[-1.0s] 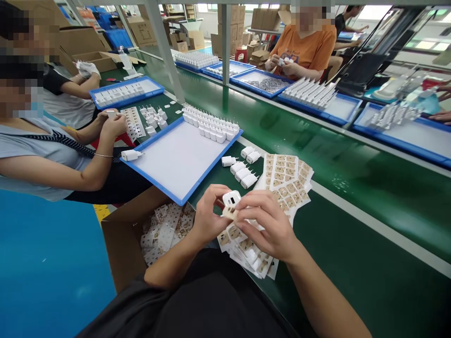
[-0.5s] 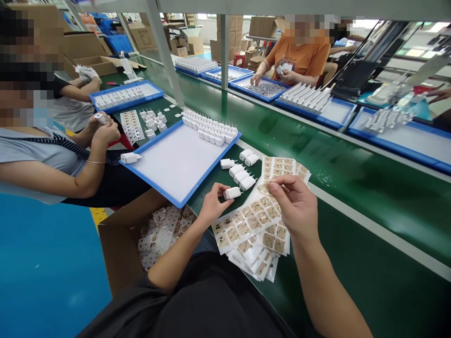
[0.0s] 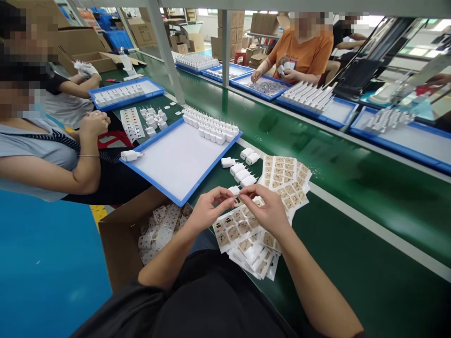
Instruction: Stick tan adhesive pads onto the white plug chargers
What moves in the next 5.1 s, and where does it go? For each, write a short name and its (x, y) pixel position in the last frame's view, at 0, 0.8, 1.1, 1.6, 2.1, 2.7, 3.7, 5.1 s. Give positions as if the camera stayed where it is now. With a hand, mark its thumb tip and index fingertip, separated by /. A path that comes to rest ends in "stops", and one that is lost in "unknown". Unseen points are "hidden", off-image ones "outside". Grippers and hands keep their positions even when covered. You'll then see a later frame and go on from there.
sheet of tan adhesive pads: (245, 222) (245, 222) (245, 222) (256, 218) (261, 216) (262, 213) (284, 217) (284, 217)
tan adhesive pad: (237, 196) (165, 224) hidden hidden hidden hidden hidden hidden
tan adhesive pad: hidden hidden hidden hidden (224, 211) (228, 206) (246, 190) (237, 210)
left hand: (232, 199)/(233, 197) (181, 229)/(175, 229) (203, 232)/(204, 234) (227, 223)/(222, 212) (230, 222)/(221, 206) (231, 222)/(224, 210) (219, 141)/(224, 129) (234, 206)/(233, 189)
right hand: (243, 195)/(240, 195) (244, 211)/(243, 212) (249, 211)/(246, 212) (253, 202)/(252, 204) (229, 222)/(226, 219) (237, 202)/(238, 207) (251, 194)/(251, 188) (244, 206)/(238, 206)

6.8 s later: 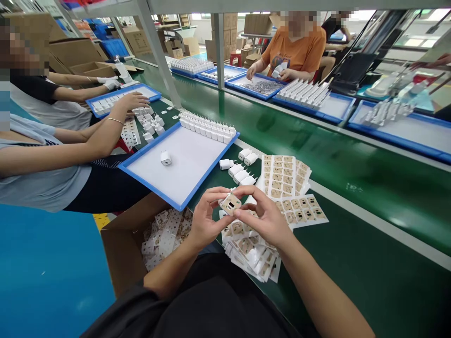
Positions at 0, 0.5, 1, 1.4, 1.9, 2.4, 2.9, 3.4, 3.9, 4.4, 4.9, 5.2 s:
white plug charger: (230, 204) (233, 209) (232, 205) (216, 190) (222, 186) stops
sheet of tan adhesive pads: (282, 214) (282, 214) (282, 214) (282, 214) (282, 214) (282, 214) (282, 214) (265, 210) (265, 210) (268, 215) (272, 220) (272, 220)
tan adhesive pad: (230, 204) (236, 213) (232, 210) (262, 189) (244, 193) (194, 236) hidden hidden hidden hidden hidden hidden
tan adhesive pad: hidden hidden hidden hidden hidden hidden hidden hidden (220, 216) (236, 197) (244, 194) (244, 195)
left hand: (236, 216)/(228, 197) (239, 216)/(235, 210) (237, 217)/(232, 199) (219, 195)/(214, 182) (222, 191)/(219, 180) (194, 230)/(192, 231) (195, 234)/(196, 233) (226, 223)/(225, 223) (227, 227)/(226, 225) (227, 230)/(225, 232) (203, 207)/(204, 210) (196, 196)/(196, 186)
right hand: (237, 208)/(235, 196) (238, 205)/(238, 204) (243, 215)/(239, 218) (265, 180)/(265, 181) (247, 188)/(247, 188) (235, 208)/(233, 207) (237, 206)/(230, 206) (229, 218)/(226, 215) (228, 224)/(225, 223) (245, 195)/(244, 198) (250, 188)/(248, 184) (249, 189)/(246, 187)

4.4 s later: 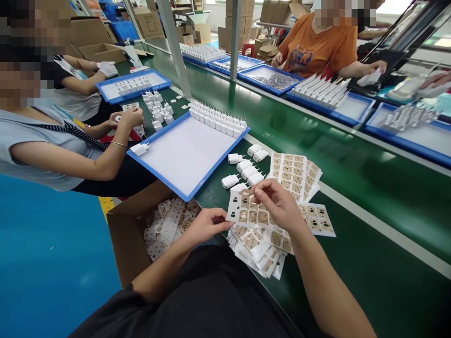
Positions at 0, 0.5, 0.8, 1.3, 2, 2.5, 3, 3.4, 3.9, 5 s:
white plug charger: hidden hidden hidden hidden hidden (238, 129) (240, 153) (245, 194) (258, 201) (249, 203)
tan adhesive pad: (247, 192) (255, 191) (254, 192) (252, 191) (254, 189) (257, 189) (257, 191) (256, 202) (262, 195) (252, 204)
left hand: (234, 225)/(231, 226) (210, 200)/(210, 203) (203, 189)/(203, 179) (194, 187)/(200, 178) (211, 158)/(210, 146) (238, 138)/(240, 130) (242, 150)/(235, 143) (242, 190)/(245, 186) (262, 207)/(258, 193) (256, 212)/(255, 194)
right hand: (256, 192)/(255, 194) (262, 185)/(259, 181) (260, 186)/(256, 183) (258, 186)/(254, 184) (262, 184)/(258, 186) (265, 184)/(260, 188) (264, 188)/(262, 188) (263, 199)/(260, 196) (266, 188)/(267, 185) (263, 201)/(260, 199)

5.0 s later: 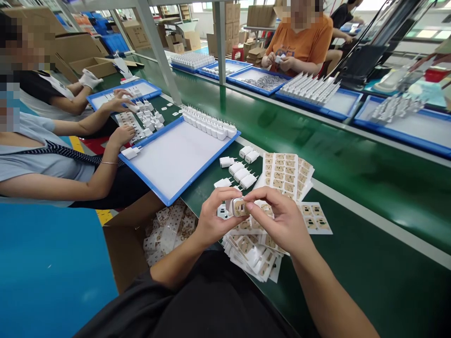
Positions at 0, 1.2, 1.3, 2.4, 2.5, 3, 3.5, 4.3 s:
white plug charger: (237, 207) (234, 209) (236, 211) (207, 177) (207, 174) (211, 176) (214, 178) (214, 178)
sheet of tan adhesive pads: (276, 221) (276, 221) (276, 221) (276, 221) (276, 221) (276, 221) (276, 221) (261, 214)
tan adhesive pad: (240, 207) (234, 210) (236, 212) (259, 194) (255, 192) (239, 196) hidden hidden
left hand: (245, 215)/(242, 197) (241, 212)/(232, 202) (242, 211)/(234, 206) (215, 183)/(206, 173) (212, 178)/(205, 169) (223, 186)/(222, 179) (177, 215)/(175, 215) (229, 223)/(229, 216)
right hand: (248, 203)/(245, 202) (239, 204)/(233, 197) (238, 204)/(234, 200) (265, 189)/(264, 189) (263, 186)/(261, 186) (243, 189)/(243, 191) (241, 204)/(238, 202) (243, 196)/(239, 194)

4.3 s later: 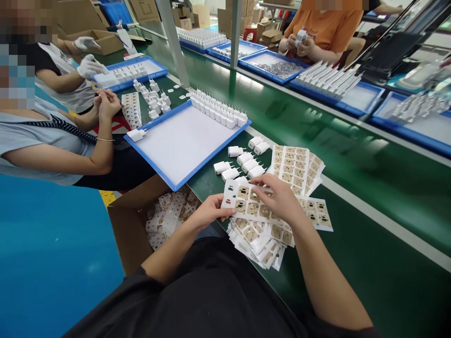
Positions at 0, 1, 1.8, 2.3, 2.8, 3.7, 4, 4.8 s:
white plug charger: hidden hidden hidden hidden hidden (225, 125) (241, 163) (246, 188)
tan adhesive pad: hidden hidden (238, 198) (250, 189) (256, 181) (256, 183) (262, 188) (253, 196)
left hand: (238, 213)/(237, 206) (241, 211)/(236, 194) (240, 211)/(235, 195) (226, 204)/(220, 197) (230, 127)/(234, 113) (229, 133)/(227, 125) (242, 169)/(238, 152) (245, 201)/(244, 182)
right hand: (254, 187)/(249, 185) (244, 208)/(241, 209) (246, 202)/(245, 205) (258, 187)/(256, 188) (266, 183)/(262, 180) (265, 182)/(259, 185) (271, 184)/(266, 186) (262, 189)/(260, 190)

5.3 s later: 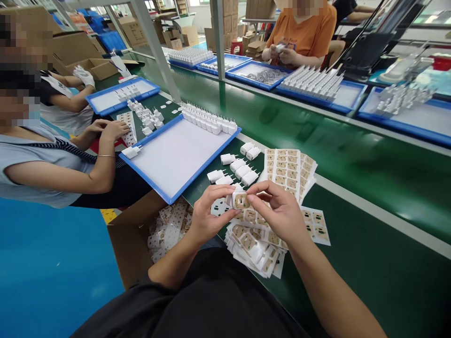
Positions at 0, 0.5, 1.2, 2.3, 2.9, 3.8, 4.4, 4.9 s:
white plug charger: (238, 198) (238, 200) (236, 198) (240, 202) (201, 183) (209, 170) stops
tan adhesive pad: (240, 201) (239, 202) (238, 199) (240, 205) (262, 189) (234, 189) hidden hidden
left hand: (238, 211)/(233, 192) (238, 211)/(234, 194) (236, 210)/(230, 193) (243, 209)/(236, 200) (204, 188)/(199, 177) (227, 190)/(228, 182) (182, 215)/(177, 215) (216, 206)/(212, 184)
right hand: (249, 194)/(247, 196) (245, 196)/(246, 197) (242, 194)/(242, 185) (244, 199)/(237, 191) (267, 180)/(265, 178) (242, 191)/(239, 189) (244, 196)/(239, 193) (244, 194)/(239, 192)

